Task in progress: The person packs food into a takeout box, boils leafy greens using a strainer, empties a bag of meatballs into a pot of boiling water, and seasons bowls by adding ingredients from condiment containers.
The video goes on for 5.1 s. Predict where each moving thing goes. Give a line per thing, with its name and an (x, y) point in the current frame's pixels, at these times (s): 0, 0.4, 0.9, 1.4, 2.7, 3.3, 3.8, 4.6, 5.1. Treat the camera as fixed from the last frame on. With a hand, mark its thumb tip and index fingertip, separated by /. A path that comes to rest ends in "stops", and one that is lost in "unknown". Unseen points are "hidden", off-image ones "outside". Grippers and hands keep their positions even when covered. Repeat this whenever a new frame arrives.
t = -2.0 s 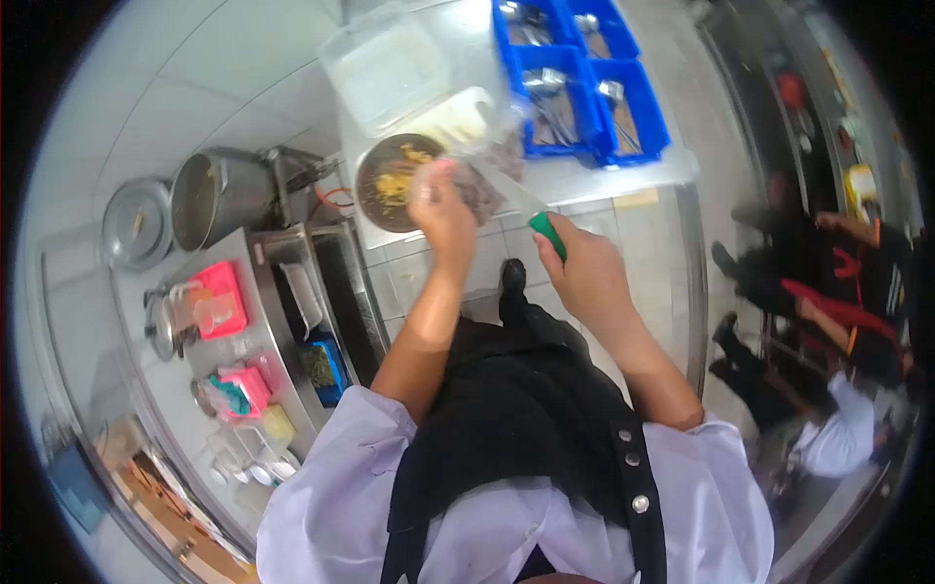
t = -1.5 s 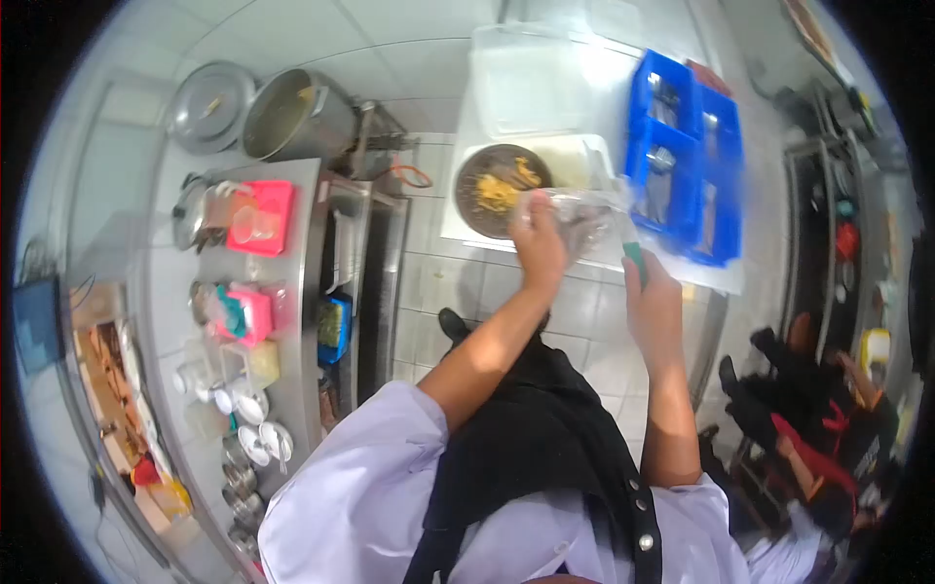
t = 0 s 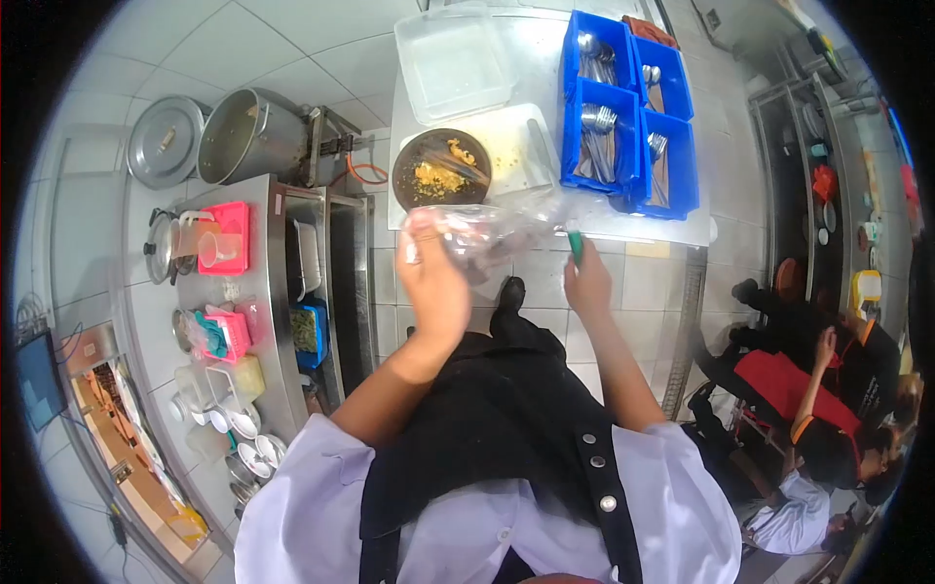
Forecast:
clear plastic meatball bag: (488, 237) (349, 274) (174, 236) (163, 163) (222, 145) (229, 142) (227, 150) (222, 144) (218, 146)
green-handled knife: (567, 219) (523, 154) (523, 154) hidden hidden hidden hidden hidden hidden
left hand: (417, 214)/(451, 223) (268, 245)/(295, 252) (141, 216)/(155, 217) (184, 178)/(187, 164) (207, 150)/(219, 141) (223, 156)/(233, 148) (226, 165)/(234, 152) (236, 154)/(246, 145) (248, 144)/(261, 138)
right hand: (572, 258)/(582, 238) (479, 207)/(486, 168) (174, 172)/(183, 195) (145, 110)/(146, 125) (204, 155)/(221, 146) (210, 144)/(227, 137) (213, 151)/(221, 145) (200, 144)/(197, 145) (182, 150)/(174, 156)

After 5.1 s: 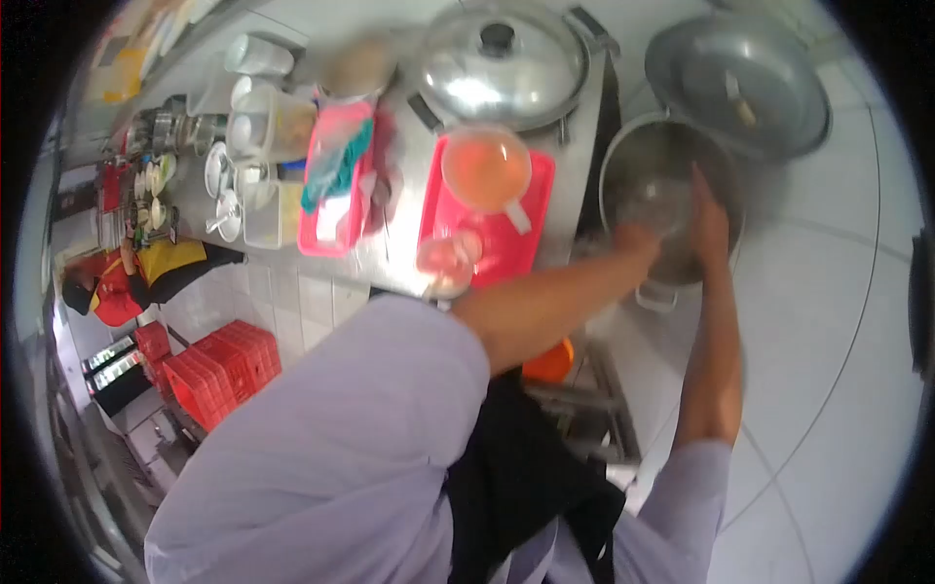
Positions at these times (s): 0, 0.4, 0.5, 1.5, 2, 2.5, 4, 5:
clear plastic meatball bag: (662, 207) (671, 204) (673, 206) (707, 214) (722, 216) (747, 242) (429, 524) hidden
left hand: (643, 229)/(642, 248) (651, 213)/(663, 237) (654, 222)/(666, 245) (690, 264)/(670, 227) (700, 194)/(698, 190) (731, 242)/(725, 218) (335, 384)/(330, 377) (266, 399)/(267, 396)
right hand: (694, 166)/(695, 137) (704, 190)/(710, 169) (703, 191)/(708, 178) (740, 209)/(739, 200) (783, 247)/(772, 240) (713, 249)/(745, 242) (420, 516)/(422, 523) (351, 434)/(357, 432)

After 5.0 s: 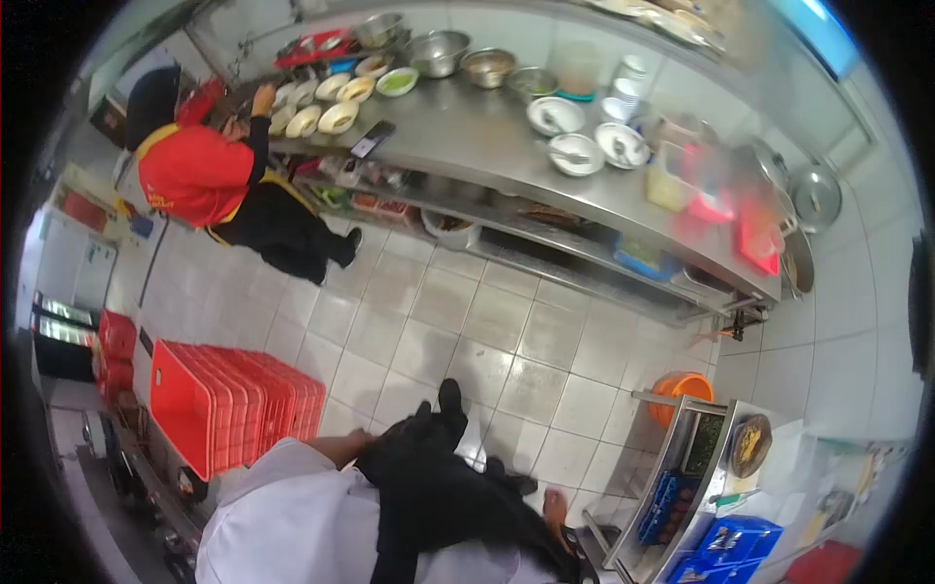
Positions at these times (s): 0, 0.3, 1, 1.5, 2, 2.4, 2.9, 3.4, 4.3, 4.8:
white bowl with red markings: hidden hidden hidden hidden hidden hidden hidden hidden (421, 164) (330, 70)
left hand: (377, 446)/(374, 444) (379, 380)/(381, 380) (403, 233)/(387, 244) (412, 361)/(414, 371) (455, 349)/(457, 349) (466, 375)/(468, 378) (448, 371)/(452, 376) (427, 361)/(430, 359) (404, 176)/(413, 184) (316, 76)/(320, 79)
right hand: (545, 493)/(548, 492) (504, 388)/(504, 378) (538, 232)/(547, 253) (506, 275)/(513, 284) (520, 235)/(521, 227) (566, 178)/(570, 165) (562, 154)/(566, 147) (579, 181)/(583, 181) (436, 173)/(425, 170) (307, 15)/(312, 19)

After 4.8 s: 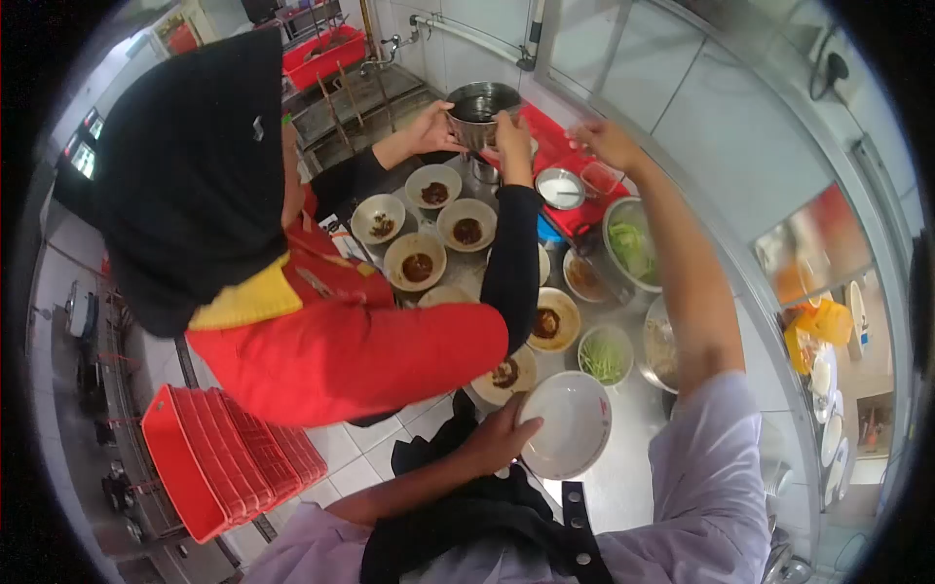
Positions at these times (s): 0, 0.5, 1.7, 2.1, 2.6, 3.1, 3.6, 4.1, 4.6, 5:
white bowl with red markings: (564, 425) (571, 345) (554, 304) (558, 265) (515, 215) (484, 165) (480, 168) (454, 189) (476, 217) (499, 225)
metal oil spoon: hidden hidden (491, 113) (491, 120) (494, 127) (520, 141) (509, 148) (496, 142) (489, 133) (489, 133)
small seasoning spoon: (567, 191) (567, 191) (567, 191) (567, 191) (567, 191) (567, 191) (567, 191) (567, 191) (536, 197) (537, 195)
left hand: (537, 419)/(535, 389) (545, 349)/(522, 297) (542, 311)/(519, 275) (538, 271)/(522, 261) (499, 216)/(488, 214) (454, 166)/(461, 168) (450, 170)/(456, 170) (426, 189)/(436, 193) (446, 216)/(461, 221) (478, 215)/(482, 221)
right hand: (578, 125)/(577, 132) (556, 52)/(562, 59) (506, 88)/(507, 88) (513, 110)/(513, 110) (514, 121)/(518, 121) (538, 141)/(534, 133) (534, 156)/(532, 150) (502, 132)/(505, 142) (556, 204)/(559, 201) (549, 200)/(549, 202)

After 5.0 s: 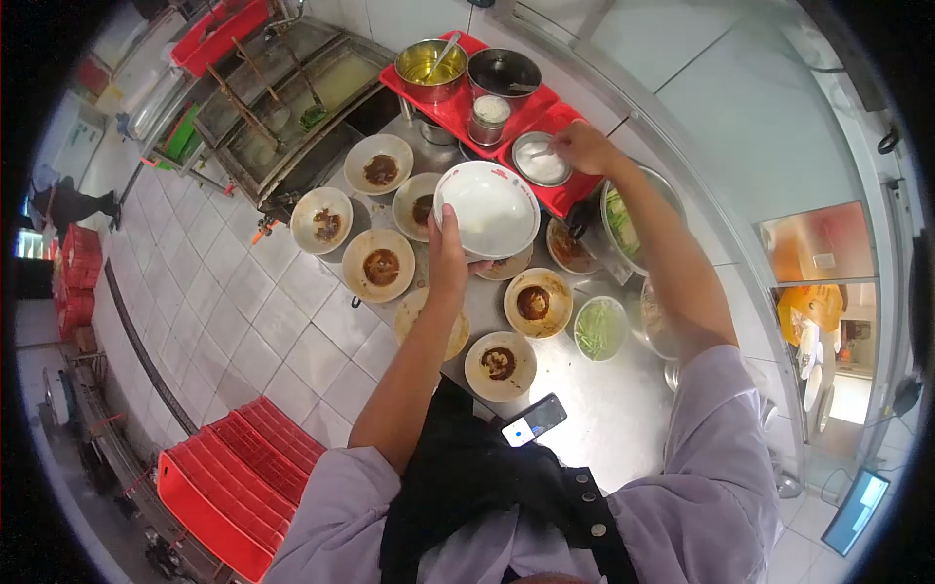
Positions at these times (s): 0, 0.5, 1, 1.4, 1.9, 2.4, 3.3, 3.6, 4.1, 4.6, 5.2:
white bowl with red markings: (486, 210) (491, 209) (487, 208) (466, 221) (420, 187) (439, 184) (417, 176) (410, 215) (541, 366) (633, 423) (637, 428)
metal seasoning shaker: (489, 120) (489, 120) (489, 120) (489, 119) (532, 49) (511, 193) (492, 123) (493, 117) (492, 119) (492, 119) hidden
left hand: (447, 205)/(455, 203) (451, 204)/(459, 200) (447, 201)/(456, 200) (423, 209)/(433, 206) (389, 178)/(409, 183) (404, 184)/(424, 179) (388, 174)/(407, 177) (367, 212)/(397, 216) (503, 339)/(508, 331) (624, 417)/(613, 395) (570, 441)/(548, 450)
right hand: (554, 147)/(553, 148) (564, 153)/(564, 151) (567, 161)/(565, 163) (486, 120)/(509, 88) (499, 66)/(534, 45) (455, 203)/(489, 180) (452, 140)/(496, 139) (478, 114)/(499, 113) (625, 384)/(634, 384) (566, 491)/(560, 501) (584, 484)/(584, 481)

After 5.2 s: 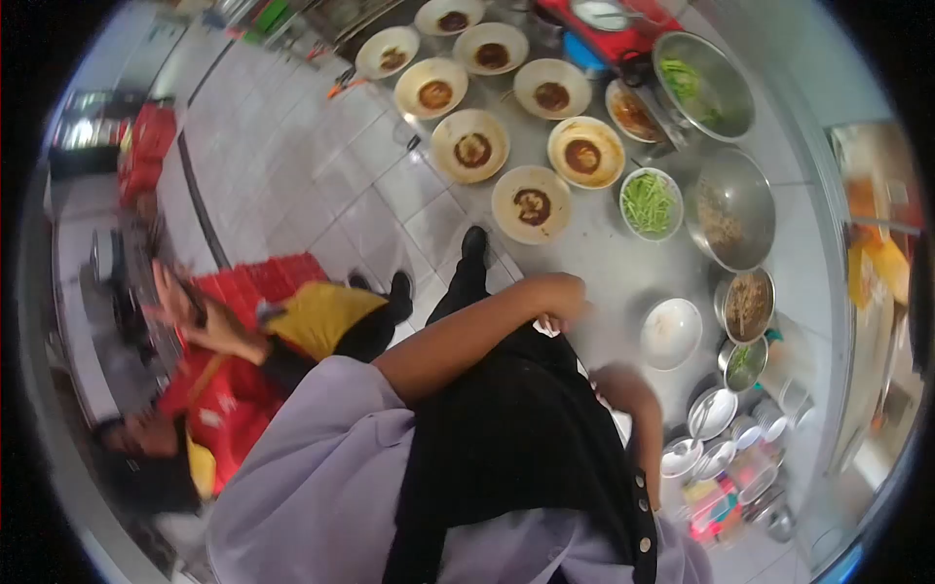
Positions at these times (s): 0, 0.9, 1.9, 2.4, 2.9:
left hand: (590, 316)/(564, 324) (383, 437)/(387, 432) (251, 422)/(245, 422) (278, 459)/(281, 455) (364, 515)/(369, 507)
right hand: (592, 383)/(593, 382) (447, 338)/(455, 338) (248, 428)/(235, 419) (276, 499)/(273, 499) (326, 528)/(329, 526)

